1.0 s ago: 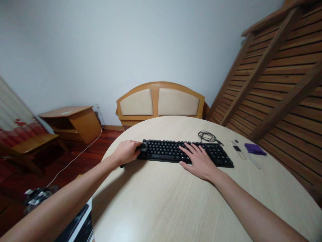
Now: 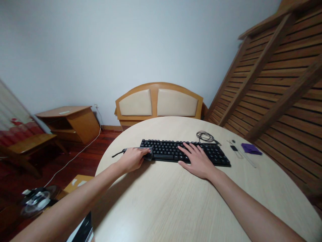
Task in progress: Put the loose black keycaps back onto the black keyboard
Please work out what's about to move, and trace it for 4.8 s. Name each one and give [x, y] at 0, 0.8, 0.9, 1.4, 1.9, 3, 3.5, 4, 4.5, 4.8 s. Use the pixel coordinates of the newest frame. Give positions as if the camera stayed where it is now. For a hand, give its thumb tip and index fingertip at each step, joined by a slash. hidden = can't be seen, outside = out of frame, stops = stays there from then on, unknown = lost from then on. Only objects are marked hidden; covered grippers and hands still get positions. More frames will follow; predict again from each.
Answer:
gray keyboard cleaning brush with strap: [138, 151] [146, 140] [145, 141] [145, 143] [142, 152] [146, 147] [147, 151] [152, 140] [152, 148] [152, 153]
left hand: [140, 158]/[151, 151] [153, 145]/[159, 140] [152, 145]/[159, 140] [150, 150]/[158, 145] [145, 161]/[158, 155] [154, 156]/[162, 149] [153, 156]/[161, 150] [162, 145]/[166, 141] [161, 157]/[167, 152] [159, 161]/[168, 156]

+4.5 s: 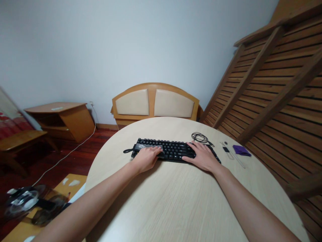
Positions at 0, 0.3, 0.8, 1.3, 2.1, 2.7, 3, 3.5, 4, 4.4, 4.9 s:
gray keyboard cleaning brush with strap: [147, 148] [147, 152] [152, 139] [153, 144] [151, 141] [153, 146] [153, 150] [152, 150] [156, 143] [157, 150] [156, 151]
left hand: [156, 157]/[163, 151] [154, 160]/[163, 156] [160, 143]/[167, 139] [161, 152]/[167, 148] [155, 144]/[163, 138] [161, 151]/[167, 147] [160, 158]/[168, 153] [158, 152]/[167, 147] [165, 148]/[171, 144] [165, 160]/[172, 154] [161, 154]/[170, 148]

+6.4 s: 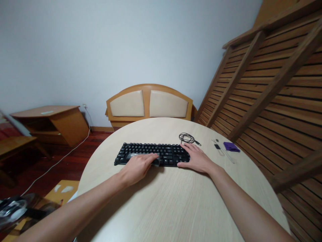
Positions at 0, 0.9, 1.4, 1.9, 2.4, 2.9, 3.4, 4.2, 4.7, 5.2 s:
gray keyboard cleaning brush with strap: [143, 157] [137, 150] [122, 151] [111, 155] [120, 158] [135, 160] [119, 148] [128, 152] [138, 155] [148, 150]
left hand: [148, 162]/[159, 156] [145, 157]/[151, 152] [127, 153]/[133, 145] [122, 153]/[128, 146] [131, 158]/[136, 150] [144, 163]/[151, 154] [129, 145]/[134, 140] [139, 150]/[141, 147] [150, 156]/[153, 152] [153, 152]/[158, 145]

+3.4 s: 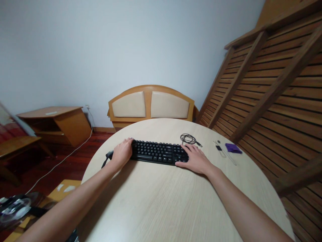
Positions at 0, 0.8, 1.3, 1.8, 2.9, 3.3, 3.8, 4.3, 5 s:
gray keyboard cleaning brush with strap: [120, 149] [129, 153] [139, 156] [149, 151] [145, 155] [155, 141] [154, 147] [152, 157] [159, 142]
left hand: [130, 146]/[134, 141] [140, 151]/[142, 148] [151, 156]/[153, 152] [153, 153]/[159, 145] [151, 159]/[158, 154] [159, 142]/[166, 138] [161, 154]/[167, 150] [158, 163]/[167, 159] [166, 149]/[173, 146]

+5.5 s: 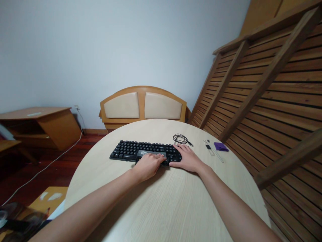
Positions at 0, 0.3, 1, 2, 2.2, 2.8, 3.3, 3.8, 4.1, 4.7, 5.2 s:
gray keyboard cleaning brush with strap: [151, 155] [154, 152] [158, 146] [161, 144] [162, 147] [162, 159] [159, 143] [158, 153] [154, 157] [162, 147] [164, 155]
right hand: [169, 165]/[174, 145] [171, 166]/[173, 145] [177, 167]/[179, 144] [176, 168]/[179, 145] [176, 168]/[178, 145] [181, 171]/[180, 144] [187, 170]/[184, 144] [183, 170]/[181, 145] [181, 171]/[179, 145] [185, 173]/[181, 146] [184, 173]/[181, 146]

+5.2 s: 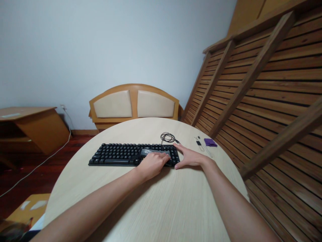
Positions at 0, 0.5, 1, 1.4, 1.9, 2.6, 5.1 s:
gray keyboard cleaning brush with strap: [155, 153] [156, 146] [158, 155] [156, 150] [161, 148] [161, 156] [144, 143]
left hand: [163, 162]/[170, 160] [162, 150]/[170, 147] [165, 165]/[173, 161] [161, 153]/[170, 148] [170, 155]/[176, 153] [168, 164]/[177, 161] [151, 145]/[160, 143]

